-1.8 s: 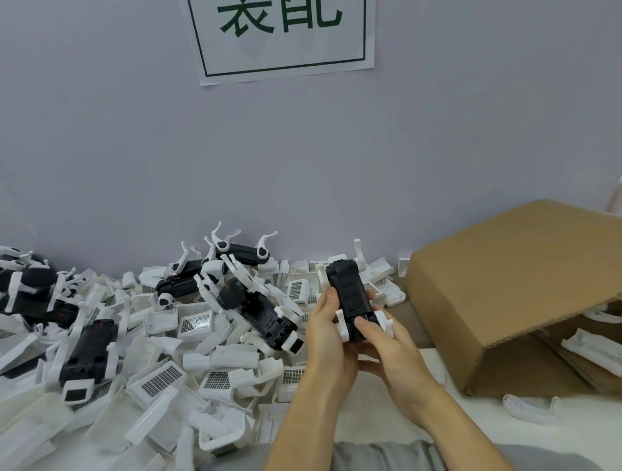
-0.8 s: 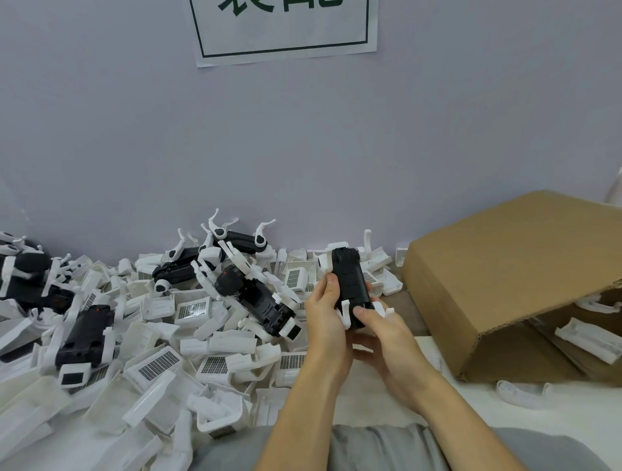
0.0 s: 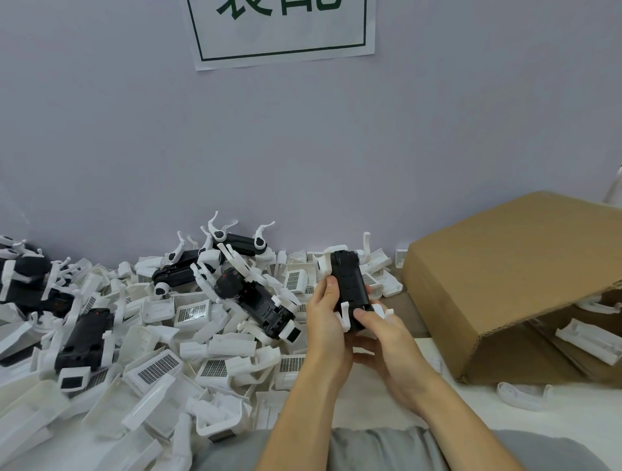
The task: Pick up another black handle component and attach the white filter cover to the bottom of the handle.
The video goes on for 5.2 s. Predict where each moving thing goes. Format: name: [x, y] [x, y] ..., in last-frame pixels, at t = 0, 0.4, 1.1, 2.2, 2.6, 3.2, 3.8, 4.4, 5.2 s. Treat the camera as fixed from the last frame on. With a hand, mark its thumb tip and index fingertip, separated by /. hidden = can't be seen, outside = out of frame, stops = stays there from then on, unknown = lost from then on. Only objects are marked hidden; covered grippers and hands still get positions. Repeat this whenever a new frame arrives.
black robot dog body with white legs: [351, 287] [351, 287] [317, 268] [339, 284] [359, 296] [368, 295] [368, 293] [372, 300] [368, 293]
white cover with grid panel: hidden hidden [342, 332] [407, 280] [374, 295] [369, 290] [368, 291] [372, 299] [367, 291]
left hand: [334, 279]/[357, 275] [335, 279]/[356, 275] [324, 256]/[332, 257] [339, 283]/[335, 273] [349, 275]/[363, 281] [367, 282]/[366, 273] [360, 280]/[364, 272] [357, 275]/[379, 298] [362, 290]/[377, 283]
right hand: [348, 312]/[338, 303] [354, 320]/[340, 308] [347, 338]/[338, 316] [407, 277]/[400, 284] [376, 284]/[371, 275] [370, 282]/[375, 282] [371, 288]/[361, 282] [375, 275]/[361, 290] [377, 282]/[362, 294]

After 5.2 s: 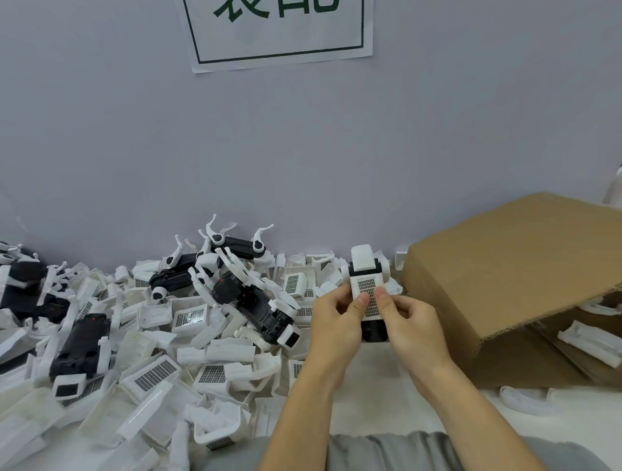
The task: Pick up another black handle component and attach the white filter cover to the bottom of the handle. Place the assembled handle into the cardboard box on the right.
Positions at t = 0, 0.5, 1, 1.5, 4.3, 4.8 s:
black robot dog body with white legs: [368, 296] [363, 289] [367, 287] [348, 303] [589, 202] hidden
white cover with grid panel: [367, 294] [363, 283] [367, 285] [333, 292] [606, 202] hidden
left hand: [362, 293]/[377, 286] [360, 285]/[372, 284] [363, 292]/[365, 278] [355, 280]/[349, 285] unknown
right hand: [377, 285]/[362, 297] [377, 287]/[359, 295] [376, 294]/[366, 283] [382, 299]/[353, 294] unknown

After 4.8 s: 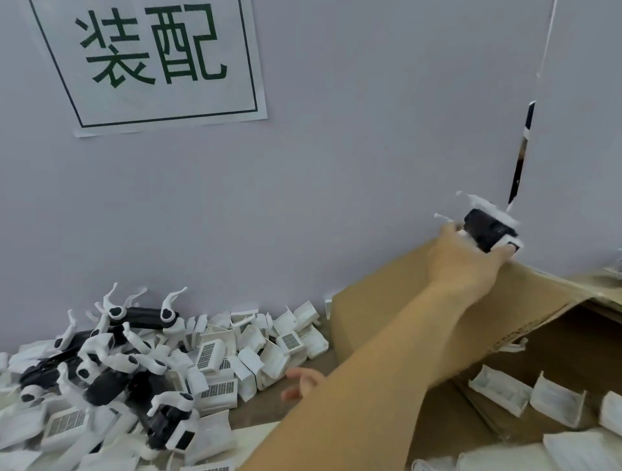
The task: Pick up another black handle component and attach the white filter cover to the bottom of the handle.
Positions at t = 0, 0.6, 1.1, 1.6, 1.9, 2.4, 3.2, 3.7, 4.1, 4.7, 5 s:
black robot dog body with white legs: [144, 318] [144, 314] [145, 311] [101, 253] [91, 255] [202, 316] [244, 375] [259, 378] [263, 374] [290, 375] [292, 377]
black robot dog body with white legs: hidden hidden hidden [157, 297] [155, 330] stops

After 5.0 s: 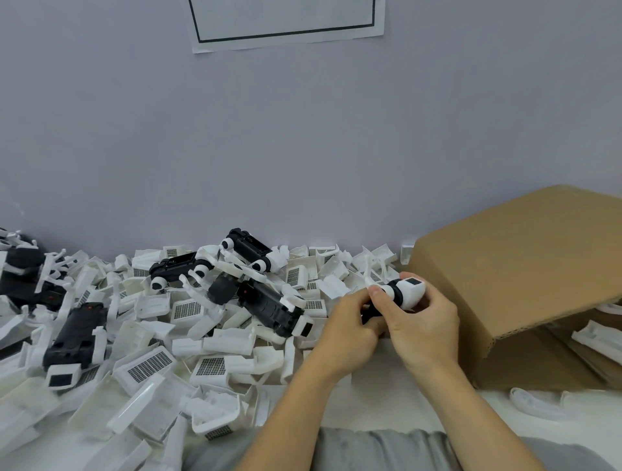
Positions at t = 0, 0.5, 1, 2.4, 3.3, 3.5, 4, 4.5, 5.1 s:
black robot dog body with white legs: [390, 298] [363, 284] [337, 287] [352, 285] stops
left hand: [380, 314]/[400, 301] [351, 277]/[361, 269] [352, 267]/[351, 276] [337, 273]/[357, 271] [337, 272]/[357, 272] [337, 272]/[358, 272] [339, 272]/[359, 271] [337, 271]/[359, 272] [367, 280]/[363, 275]
right hand: [371, 290]/[394, 275] [378, 281]/[396, 260] [399, 286]/[380, 277] [357, 315]/[344, 294] [355, 316]/[343, 292] [355, 315]/[344, 292] [354, 313]/[344, 293] [356, 312]/[347, 289] [389, 294]/[374, 280]

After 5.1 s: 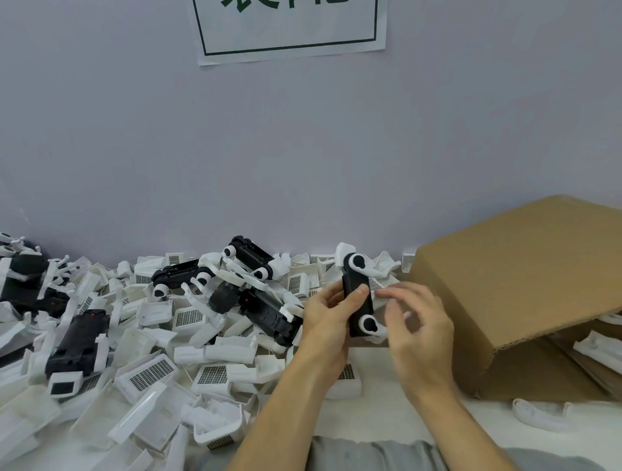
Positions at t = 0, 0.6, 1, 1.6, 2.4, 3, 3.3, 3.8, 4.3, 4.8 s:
black robot dog body with white legs: [358, 294] [374, 285] [362, 280] [337, 271] [350, 282] [365, 300] [364, 298] [378, 300] [382, 302] [373, 295]
white cover with grid panel: [346, 379] [346, 379] [346, 379] [346, 379] [395, 291] [379, 294] [371, 299] [377, 298] [382, 302] [373, 292]
left hand: [369, 288]/[365, 284] [361, 286]/[359, 270] [346, 279]/[366, 275] [323, 268]/[338, 263] [337, 279]/[348, 270] [354, 293]/[372, 294] [363, 285]/[367, 288] [369, 282]/[383, 282] [371, 276]/[398, 288] [368, 289]/[385, 289]
right hand: [391, 303]/[376, 289] [373, 297]/[368, 283] [357, 307]/[366, 279] [321, 404]/[322, 351] [385, 297]/[396, 276] [369, 310]/[375, 273] [361, 315]/[364, 282] [383, 281]/[359, 292] [385, 278]/[367, 292] [381, 290]/[369, 286]

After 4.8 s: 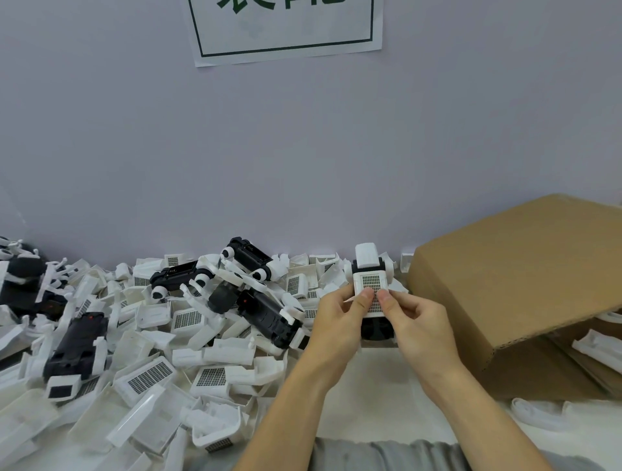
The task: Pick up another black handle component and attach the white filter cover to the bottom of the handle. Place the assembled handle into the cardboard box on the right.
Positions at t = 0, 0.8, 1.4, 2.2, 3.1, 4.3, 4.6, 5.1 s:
black robot dog body with white legs: [371, 295] [366, 278] [382, 282] [387, 281] [391, 265] hidden hidden hidden
white cover with grid panel: [371, 292] [368, 271] [386, 271] [390, 269] hidden hidden hidden hidden
black robot dog body with white legs: [223, 296] [223, 296] [223, 296] [223, 296] [223, 296] [215, 299] [213, 299] [243, 217]
left hand: [366, 290]/[384, 289] [347, 273]/[367, 267] [357, 264]/[336, 246] [355, 269]/[346, 251] [337, 285]/[352, 284] [284, 254]/[273, 249] [232, 302]/[219, 289] [247, 220]/[241, 231]
right hand: [380, 290]/[368, 287] [356, 306]/[373, 269] [413, 282]/[391, 282] [422, 279]/[411, 280] [400, 274]/[381, 285] [388, 329]/[368, 326] [379, 332]/[360, 329] [380, 333]/[361, 330]

